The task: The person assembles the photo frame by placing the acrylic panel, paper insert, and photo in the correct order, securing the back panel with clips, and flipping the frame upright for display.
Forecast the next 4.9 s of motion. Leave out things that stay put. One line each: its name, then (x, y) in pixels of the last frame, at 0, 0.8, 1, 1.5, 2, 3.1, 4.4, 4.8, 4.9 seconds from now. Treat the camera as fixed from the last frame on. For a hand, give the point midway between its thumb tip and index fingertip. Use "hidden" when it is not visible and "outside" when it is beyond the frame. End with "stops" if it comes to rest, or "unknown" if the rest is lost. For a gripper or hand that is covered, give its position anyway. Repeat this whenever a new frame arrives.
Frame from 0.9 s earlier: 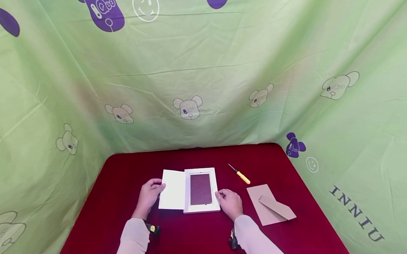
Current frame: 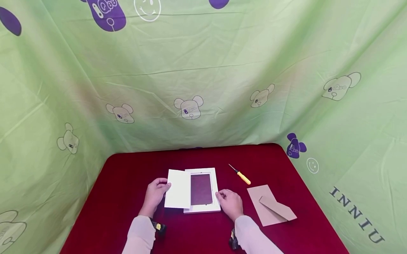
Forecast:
white paper sheet: (179, 188) (184, 187) (186, 187) (188, 185) (189, 183) (193, 185) (197, 187) stops
left hand: (172, 184) (178, 182) (180, 182) (183, 180) (184, 179) (187, 180) (192, 183) stops

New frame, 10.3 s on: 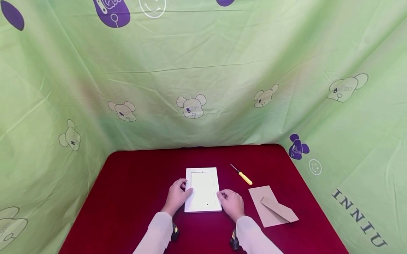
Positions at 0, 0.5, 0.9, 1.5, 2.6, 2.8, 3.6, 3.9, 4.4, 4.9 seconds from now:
left hand: (193, 187) (189, 187) (190, 190) (190, 194) stops
right hand: (222, 196) (222, 196) (222, 196) (222, 195) (223, 196) (224, 197) (230, 200) (239, 203) (248, 202) (262, 198)

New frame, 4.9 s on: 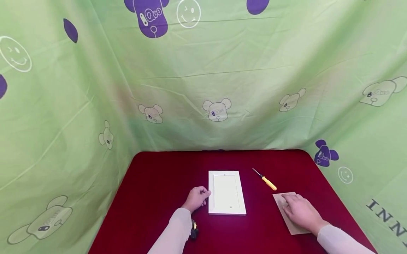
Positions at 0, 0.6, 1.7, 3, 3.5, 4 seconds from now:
right hand: (289, 203) (297, 212) (304, 212) (309, 214) stops

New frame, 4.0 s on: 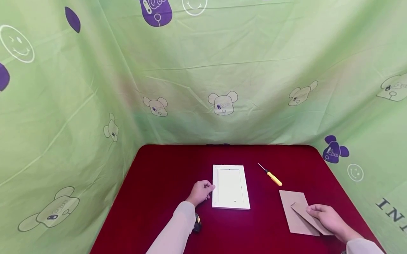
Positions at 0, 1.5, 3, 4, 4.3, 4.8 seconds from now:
brown back panel with stand: (300, 212) (291, 208) (286, 217) (284, 213) (282, 211) (276, 209)
right hand: (313, 212) (304, 207) (298, 216) (297, 211) (295, 210) (289, 207)

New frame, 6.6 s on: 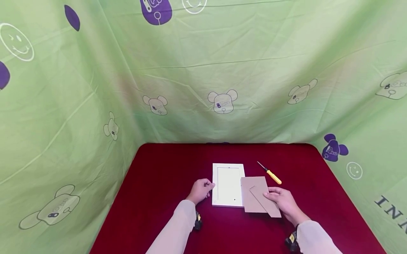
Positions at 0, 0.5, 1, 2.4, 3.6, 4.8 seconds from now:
brown back panel with stand: (257, 194) (250, 191) (244, 187) (234, 183) (229, 182) (229, 183)
right hand: (270, 193) (263, 190) (257, 187) (247, 182) (241, 181) (243, 182)

